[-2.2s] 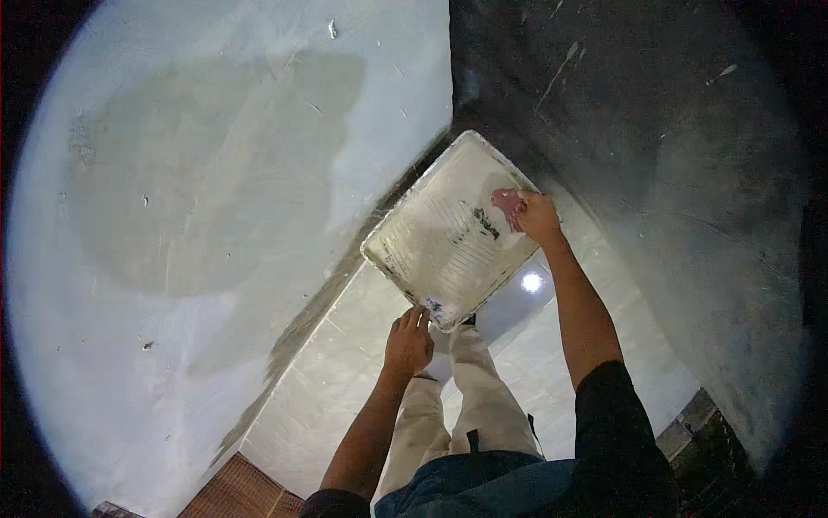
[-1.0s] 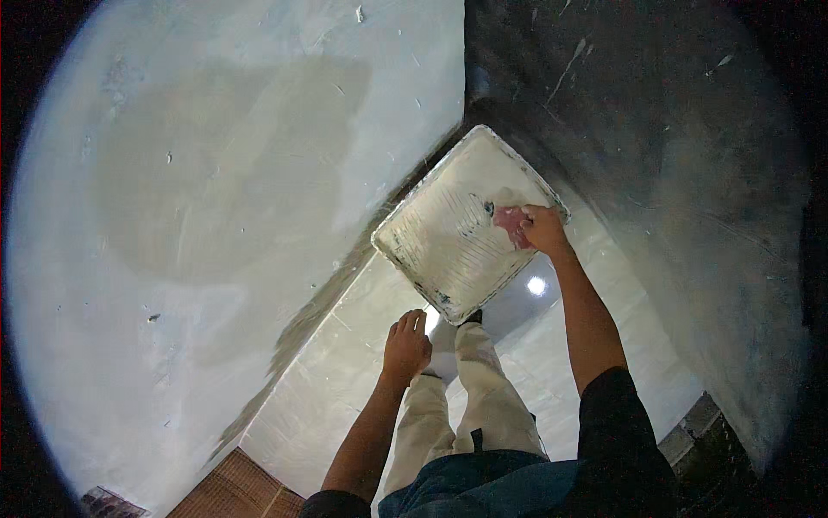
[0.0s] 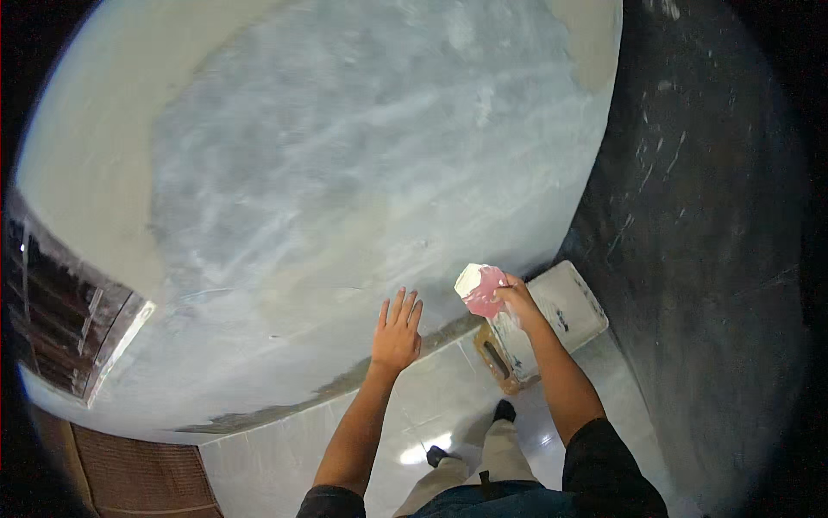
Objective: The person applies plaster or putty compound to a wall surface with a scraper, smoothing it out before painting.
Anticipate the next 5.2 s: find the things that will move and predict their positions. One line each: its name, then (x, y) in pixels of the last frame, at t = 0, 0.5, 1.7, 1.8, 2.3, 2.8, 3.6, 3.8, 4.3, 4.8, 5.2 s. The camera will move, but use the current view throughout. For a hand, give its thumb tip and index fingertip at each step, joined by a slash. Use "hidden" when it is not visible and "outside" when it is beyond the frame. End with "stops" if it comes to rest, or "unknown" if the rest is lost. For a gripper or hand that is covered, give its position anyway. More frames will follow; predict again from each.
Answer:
red plastic putty scraper: (481, 289) (467, 245) (400, 152) (400, 151) (422, 168) (445, 209) (460, 87) (417, 123) (381, 127) (437, 93) (457, 89)
left hand: (413, 334)/(417, 302) (377, 292)/(381, 250) (406, 240)/(393, 205) (405, 240)/(392, 206) (395, 233)/(386, 199) (401, 230)/(389, 197) (398, 224)/(388, 194) (396, 225)/(387, 197) stops
right hand: (493, 296)/(484, 278) (475, 259)/(465, 237) (401, 190)/(411, 193) (401, 190)/(409, 191) (429, 190)/(433, 194) (473, 219)/(477, 212) (464, 93)/(464, 58) (440, 114)/(439, 79) (411, 117)/(408, 82) (449, 94)/(453, 61) (452, 93)/(461, 61)

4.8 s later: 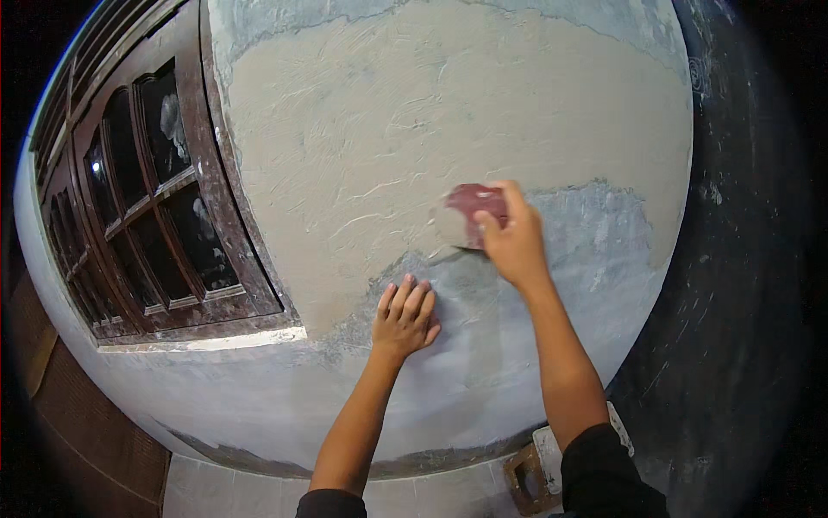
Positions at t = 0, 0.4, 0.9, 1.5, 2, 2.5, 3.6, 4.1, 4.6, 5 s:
red plastic putty scraper: (472, 215) (486, 213) (443, 240) (502, 203) (447, 225) (458, 228) (455, 221) (509, 210) (466, 210) (458, 209)
right hand: (480, 216)/(484, 194) (483, 216)/(491, 194) (461, 234)/(462, 208) (503, 205)/(513, 180) (462, 220)/(472, 194) (474, 226)/(482, 201) (476, 215)/(481, 191) (511, 211)/(519, 186) (492, 204)/(500, 179) (482, 203)/(491, 175)

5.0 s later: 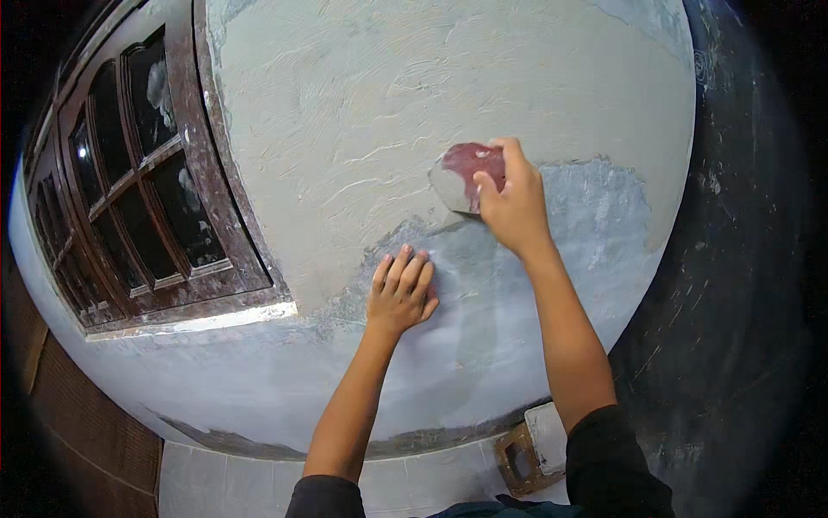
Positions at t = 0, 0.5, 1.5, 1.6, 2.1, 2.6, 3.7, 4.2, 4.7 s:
red plastic putty scraper: (467, 177) (533, 166) (513, 168) (519, 172) (490, 173) (528, 173) (465, 192) (532, 174) (493, 181)
right hand: (492, 173)/(503, 145) (534, 167)/(544, 143) (519, 165)/(532, 143) (520, 168)/(534, 145) (506, 170)/(518, 144) (528, 169)/(540, 148) (486, 190)/(493, 162) (529, 172)/(543, 150) (514, 179)/(527, 156)

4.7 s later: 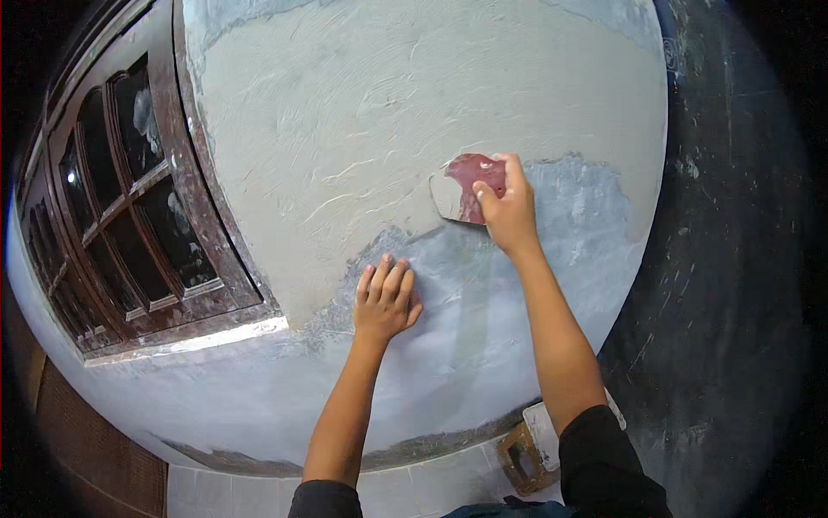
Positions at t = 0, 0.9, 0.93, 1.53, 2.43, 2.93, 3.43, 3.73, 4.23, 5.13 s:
red plastic putty scraper: (467, 188) (562, 319) (566, 325) (591, 378) (600, 417) (591, 413) (588, 412) (585, 412) (588, 417) (555, 407)
left hand: (412, 296)/(411, 272) (504, 373)/(513, 355) (510, 377)/(519, 359) (537, 422)/(545, 404) (538, 455)/(544, 437) (531, 464)/(539, 444) (523, 469)/(533, 448) (521, 472)/(530, 451) (517, 475)/(524, 456) (497, 438)/(505, 415)
right hand: (488, 184)/(499, 160) (570, 318)/(574, 304) (573, 323)/(576, 310) (597, 379)/(597, 371) (602, 417)/(604, 414) (593, 414)/(595, 409) (590, 412)/(591, 408) (587, 412)/(588, 410) (588, 414)/(591, 415) (562, 406)/(560, 399)

